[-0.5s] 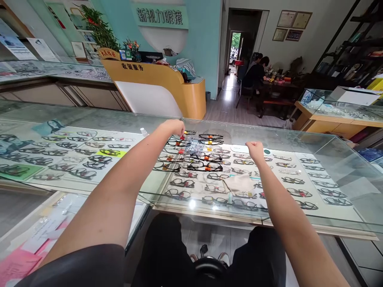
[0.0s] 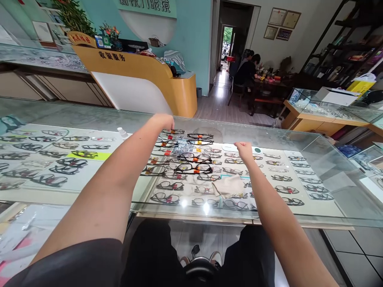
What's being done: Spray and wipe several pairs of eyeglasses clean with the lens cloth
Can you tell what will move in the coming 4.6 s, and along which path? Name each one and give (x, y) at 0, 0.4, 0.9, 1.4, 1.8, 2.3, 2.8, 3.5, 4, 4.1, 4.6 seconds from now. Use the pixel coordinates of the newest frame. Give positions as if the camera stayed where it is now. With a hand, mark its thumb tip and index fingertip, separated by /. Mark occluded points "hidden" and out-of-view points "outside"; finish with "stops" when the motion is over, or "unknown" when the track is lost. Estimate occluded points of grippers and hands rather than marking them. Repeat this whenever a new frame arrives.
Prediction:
black-framed eyeglasses with orange tag: (174, 132) (173, 127) (208, 131) (208, 137) (213, 141) (211, 141) (211, 140) (216, 142) (202, 134) (198, 131) (212, 139)
left hand: (170, 134)/(172, 130) (170, 129)/(170, 126) (209, 134)/(205, 134) (208, 139)/(206, 140) (214, 146)/(210, 145) (213, 145)/(208, 144) (210, 144)/(207, 144) (214, 148)/(211, 147) (205, 136)/(201, 138) (201, 132)/(197, 134) (214, 147)/(209, 146)
right hand: (235, 144)/(243, 149) (234, 143)/(243, 149) (238, 138)/(244, 146) (222, 143)/(227, 152) (212, 151)/(214, 153) (215, 149)/(217, 152) (241, 134)/(239, 134) (217, 151)/(217, 143) (219, 149)/(222, 145) (219, 148)/(222, 147) (209, 155)/(210, 144)

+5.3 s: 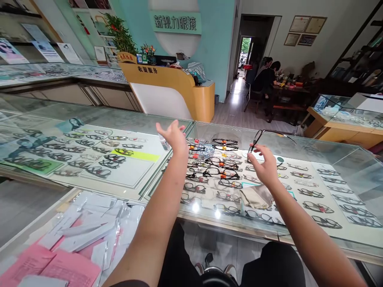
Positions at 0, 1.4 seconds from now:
small white spray bottle: (164, 142) (227, 150)
left hand: (178, 121)/(158, 121) (233, 140)/(228, 142)

